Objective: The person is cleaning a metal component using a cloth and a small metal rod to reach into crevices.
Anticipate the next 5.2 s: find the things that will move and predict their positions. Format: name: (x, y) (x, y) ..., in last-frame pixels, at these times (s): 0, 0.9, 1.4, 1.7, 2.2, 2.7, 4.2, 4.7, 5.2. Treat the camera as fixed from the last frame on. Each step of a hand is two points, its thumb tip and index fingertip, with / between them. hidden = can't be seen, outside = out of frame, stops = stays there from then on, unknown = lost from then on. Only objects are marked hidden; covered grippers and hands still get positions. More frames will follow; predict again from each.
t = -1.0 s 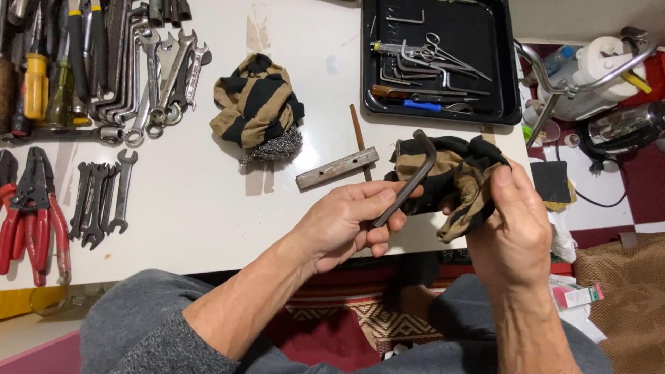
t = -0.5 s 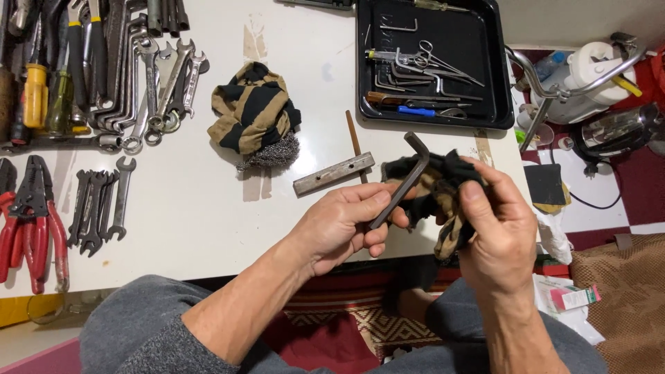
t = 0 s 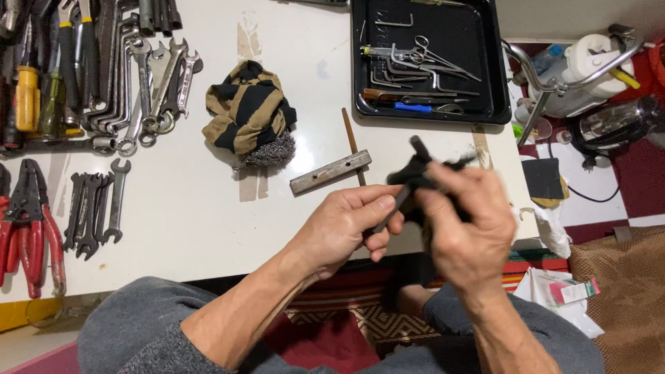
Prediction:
large dark hex key: (403, 194) (408, 192) (412, 190) (408, 201) (409, 200) (400, 190) (409, 185) (411, 203) (426, 203)
black and tan striped cloth: (428, 187) (447, 195) (449, 171) (431, 191) (433, 217) (437, 187) (446, 190) (431, 221) (449, 188)
left hand: (389, 199)/(412, 191) (382, 196)/(410, 197) (393, 194)/(416, 204) (395, 190)/(397, 223) (389, 173)/(414, 215) (382, 186)/(391, 205) (387, 181)/(384, 214) (395, 200)/(401, 226) (399, 208)/(407, 220)
right hand: (430, 192)/(431, 170) (470, 176)/(472, 151) (502, 165)/(478, 153) (461, 182)/(446, 176) (479, 163)/(448, 160) (436, 184)/(448, 159) (492, 174)/(464, 146) (468, 176)/(448, 184) (522, 166)/(471, 156)

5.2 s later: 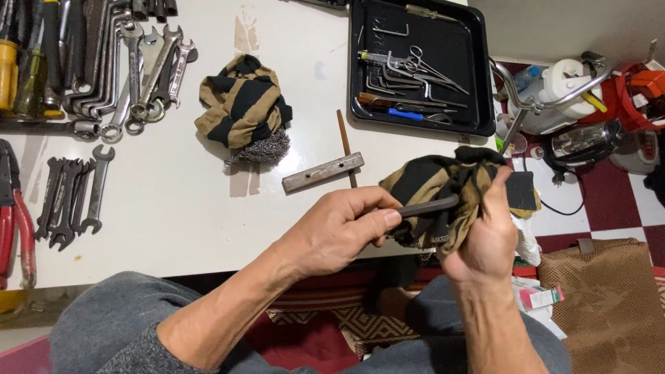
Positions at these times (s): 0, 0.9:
large dark hex key: (421, 209) (401, 218)
black and tan striped cloth: (442, 195) (423, 187)
left hand: (395, 212)/(401, 225) (398, 216)/(386, 229)
right hand: (511, 179)/(464, 165) (437, 195)/(448, 175)

